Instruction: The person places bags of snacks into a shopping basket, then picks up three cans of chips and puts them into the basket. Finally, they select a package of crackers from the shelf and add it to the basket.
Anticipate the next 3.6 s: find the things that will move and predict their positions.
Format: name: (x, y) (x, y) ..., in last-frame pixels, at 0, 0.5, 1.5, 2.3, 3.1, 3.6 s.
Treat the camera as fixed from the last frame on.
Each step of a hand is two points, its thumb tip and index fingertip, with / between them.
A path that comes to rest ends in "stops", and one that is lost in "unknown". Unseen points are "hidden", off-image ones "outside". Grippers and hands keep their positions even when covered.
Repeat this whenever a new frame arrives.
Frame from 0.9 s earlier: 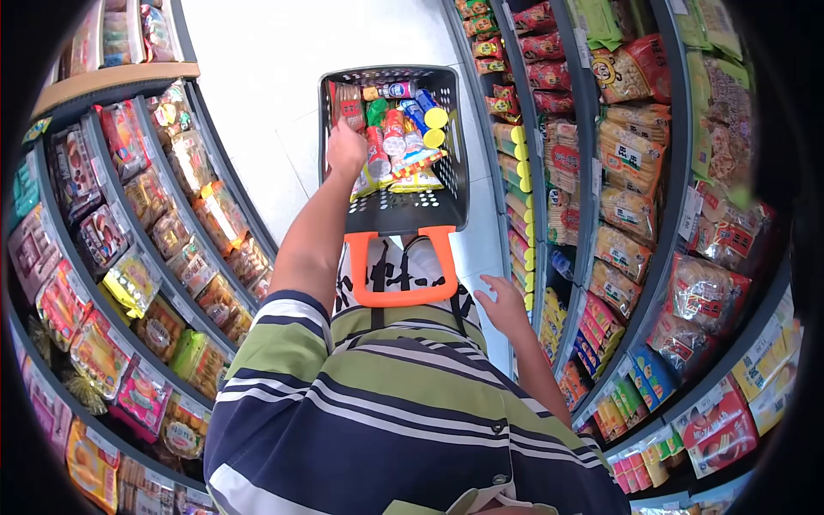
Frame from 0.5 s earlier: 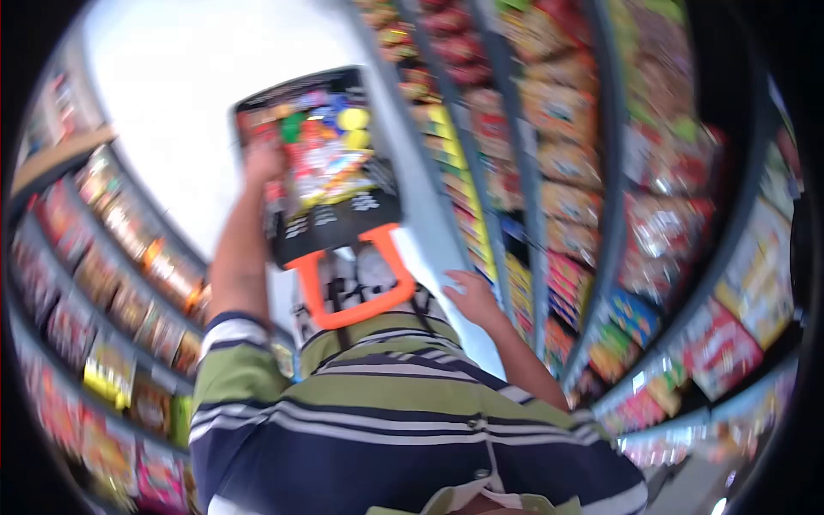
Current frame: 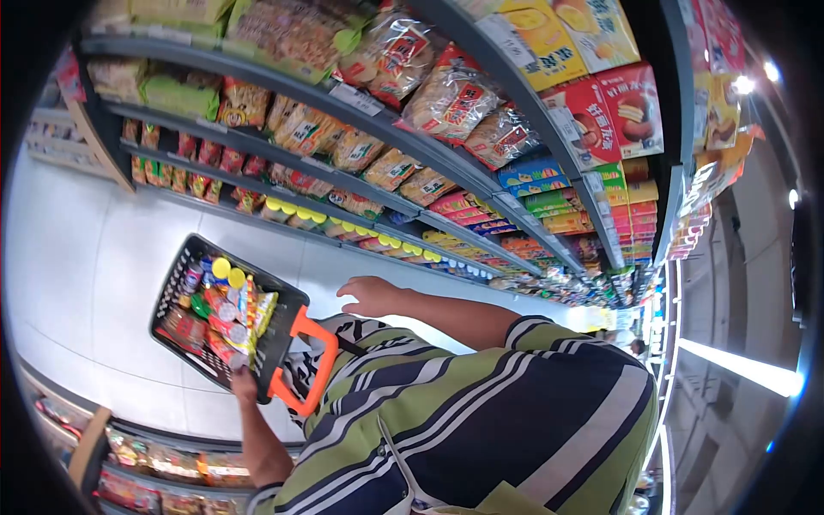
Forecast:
red-edged clear package of crackers: (451, 95) (451, 95) (444, 106) (454, 112) (463, 119) (340, 169)
left hand: (246, 365)/(245, 365) (262, 372)/(258, 372) (307, 378)/(292, 371) stops
right hand: (346, 312)/(340, 297) (434, 135)/(443, 117) (464, 73)/(470, 62) (476, 110)/(495, 79) (483, 139)/(487, 127) (403, 156)/(414, 157)

